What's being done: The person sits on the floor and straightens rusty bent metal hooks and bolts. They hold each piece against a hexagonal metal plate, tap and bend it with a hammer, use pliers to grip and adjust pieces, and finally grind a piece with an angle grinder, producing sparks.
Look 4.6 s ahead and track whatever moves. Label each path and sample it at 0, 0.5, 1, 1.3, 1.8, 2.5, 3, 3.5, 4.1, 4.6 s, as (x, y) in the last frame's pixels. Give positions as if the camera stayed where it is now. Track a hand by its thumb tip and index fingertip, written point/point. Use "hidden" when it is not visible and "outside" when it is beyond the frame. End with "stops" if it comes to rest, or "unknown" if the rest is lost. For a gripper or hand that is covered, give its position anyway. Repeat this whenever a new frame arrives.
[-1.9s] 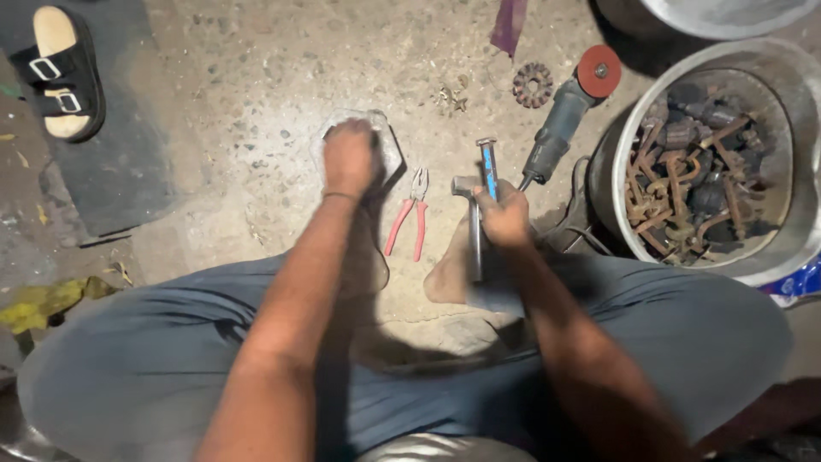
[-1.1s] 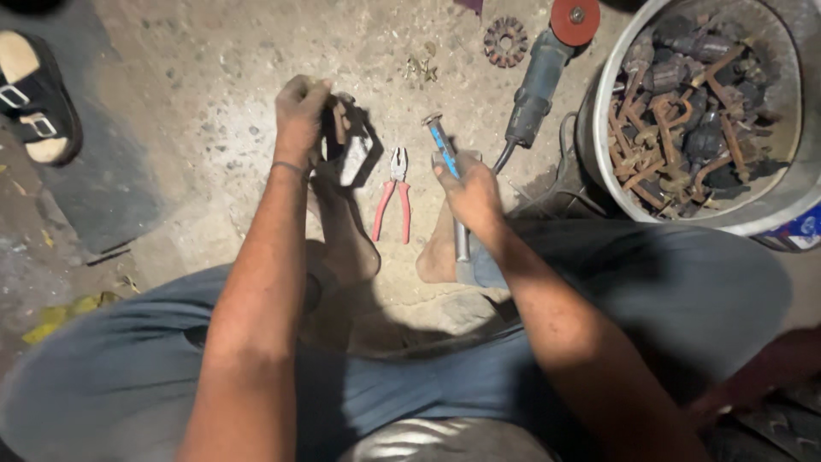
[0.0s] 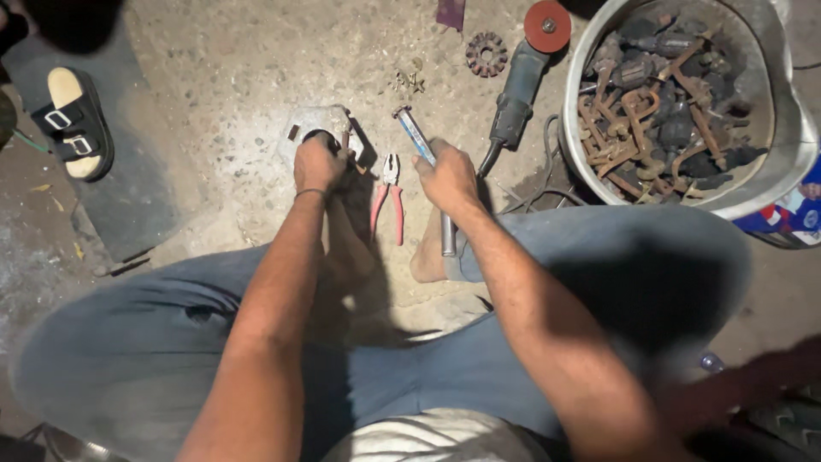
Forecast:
blue steel chisel: (417, 139) (400, 112) (313, 88) (297, 99) (292, 108) (318, 117) (299, 109) (304, 115) (341, 111) (375, 153)
steel hammer: (448, 199) (443, 193) (444, 195) (446, 198) (448, 197) (414, 134) (387, 93) (389, 85) (349, 118) (376, 140)
left hand: (348, 152)/(333, 149) (403, 97)/(396, 113) (334, 83)/(329, 80) (319, 92)/(312, 96) (319, 103)/(308, 104) (338, 125)/(331, 110) (325, 113)/(316, 103) (330, 120)/(322, 110) (340, 124)/(338, 100) (362, 146)/(367, 136)
right hand: (416, 159)/(428, 155) (400, 142)/(411, 131) (419, 161)/(433, 145) (427, 186)/(443, 173) (433, 200)/(451, 192) (398, 151)/(409, 146) (369, 111)/(382, 103) (370, 106)/(386, 107) (344, 144)/(364, 134) (365, 152)/(383, 153)

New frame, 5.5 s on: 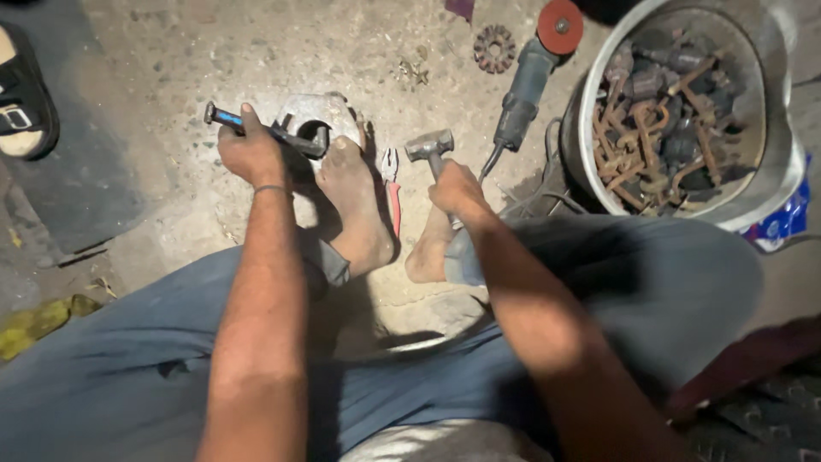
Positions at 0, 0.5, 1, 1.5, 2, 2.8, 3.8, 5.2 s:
steel hammer: (440, 172) (437, 180) (434, 183) (433, 186) (429, 190) (430, 187) (433, 188) (444, 186)
rusty bent metal piece: (369, 135) (369, 135) (369, 135) (369, 135) (369, 135) (375, 167) (380, 185) (331, 126)
left hand: (245, 105)/(250, 124) (269, 125)/(261, 137) (382, 188)/(373, 191) (401, 224)/(404, 209) (378, 192)/(367, 171) (375, 181)/(361, 181) (388, 205)/(387, 208) (330, 156)/(321, 132)

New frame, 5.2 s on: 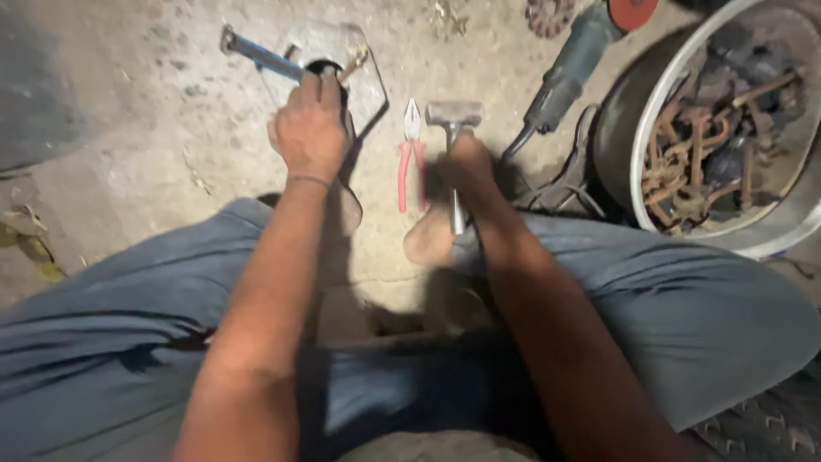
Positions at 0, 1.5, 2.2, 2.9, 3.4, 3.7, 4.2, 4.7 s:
steel hammer: (455, 157) (458, 155) (459, 154) (410, 104) (425, 80) (425, 108) stops
left hand: (336, 104)/(329, 71) (338, 100)/(338, 76) (341, 100)/(341, 91) stops
right hand: (440, 154)/(457, 142) (443, 148)/(461, 139) (443, 145)/(463, 136) (394, 101)/(396, 103) (402, 82)/(402, 59) (402, 96)/(410, 103) stops

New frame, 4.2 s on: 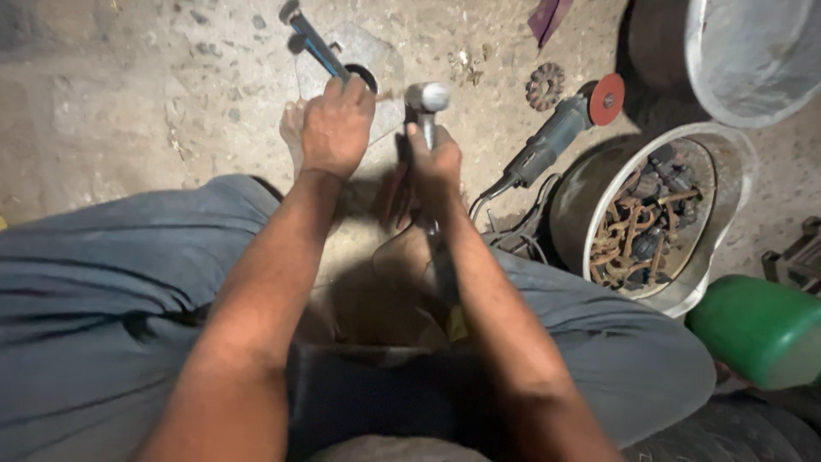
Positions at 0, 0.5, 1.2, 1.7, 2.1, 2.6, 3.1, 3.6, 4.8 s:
blue steel chisel: (318, 47) (318, 48) (320, 49) (320, 51) (321, 53) (332, 63) (330, 61) (331, 60) hidden
steel hammer: (428, 140) (431, 139) (468, 112) (462, 117) (425, 142) (445, 118) (433, 167) stops
rusty bent metal piece: (382, 98) (381, 100) (383, 96) (382, 95) (379, 95) (370, 93) (366, 85) (365, 87) (362, 92)
left hand: (364, 109)/(362, 106) (363, 109)/(362, 105) (363, 113)/(361, 107) (362, 107)/(362, 105) (363, 106)/(360, 101) (359, 101)/(361, 84) (361, 94)/(356, 82) (360, 94)/(352, 73) outside
right hand: (412, 122)/(415, 129) (416, 123)/(413, 133) (454, 99)/(449, 116) (449, 103)/(447, 113) (416, 122)/(415, 128) (431, 108)/(431, 98) (419, 148)/(431, 145) (365, 109)/(368, 95) (369, 100)/(371, 90)

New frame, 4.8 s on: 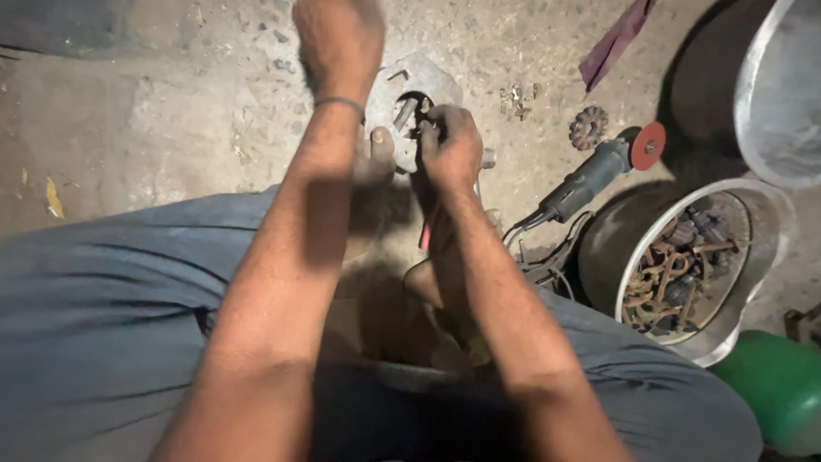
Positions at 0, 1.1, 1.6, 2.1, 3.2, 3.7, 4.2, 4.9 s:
steel hammer: (477, 187) (477, 187) (475, 194) (473, 189) (473, 136) (468, 143) (569, 130) (473, 134)
rusty bent metal piece: (419, 118) (433, 93) (436, 94) (444, 112) (432, 105) stops
left hand: outside (437, 81)/(424, 85) (430, 79)/(419, 82) (440, 115)/(435, 108) (414, 108)/(413, 112) (413, 113)/(414, 111) stops
right hand: (425, 127)/(428, 117) (489, 146)/(501, 134) (458, 196)/(473, 199) (462, 191)/(471, 194) (455, 127)/(454, 137) (450, 131)/(458, 131) (533, 111)/(520, 136) (468, 120)/(465, 126)

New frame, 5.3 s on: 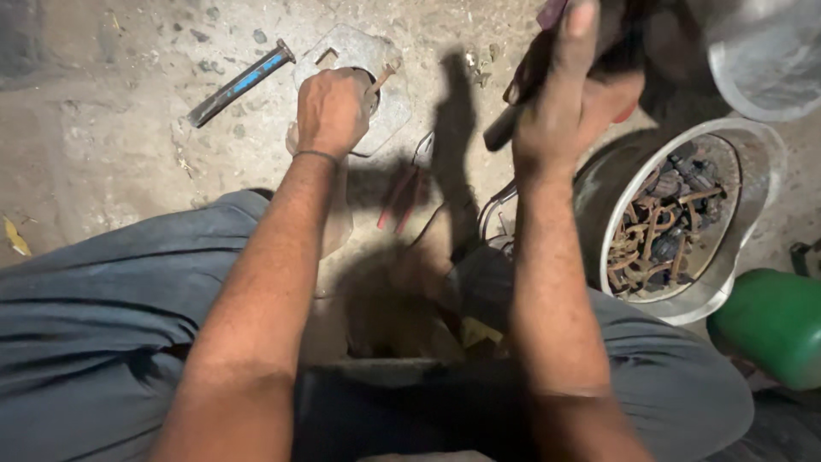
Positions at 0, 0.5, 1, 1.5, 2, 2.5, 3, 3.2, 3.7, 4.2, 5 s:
steel hammer: (603, 58) (452, 170) (444, 171) (438, 175) stops
red-handled pliers: (410, 182) (410, 182) (410, 182) (408, 185) (593, 161) (560, 202) (577, 211) (576, 207) (561, 208) (547, 210) (573, 183)
rusty bent metal piece: (381, 80) (381, 72) (368, 57) (363, 50) (442, 15) (456, 109) (491, 141) (477, 138) (471, 133) (454, 132) (423, 122)
left hand: (361, 97)/(359, 98) (369, 88)/(360, 80) (355, 68)/(351, 65) (355, 60)/(341, 62) (434, 30)/(434, 33) (452, 117)/(441, 130) (485, 153)/(472, 161) (473, 142)/(463, 154) (467, 143)/(459, 153) (455, 134)/(457, 145) (419, 132)/(408, 127)
right hand: (529, 46)/(521, 75) (436, 145)/(430, 165) (434, 159)/(454, 167) (389, 176)/(407, 170) (520, 158)/(557, 126) (468, 196)/(457, 174) (474, 214)/(485, 181) (476, 215)/(481, 184) (470, 207)/(484, 184) (476, 208)/(496, 168) (482, 188)/(484, 180)

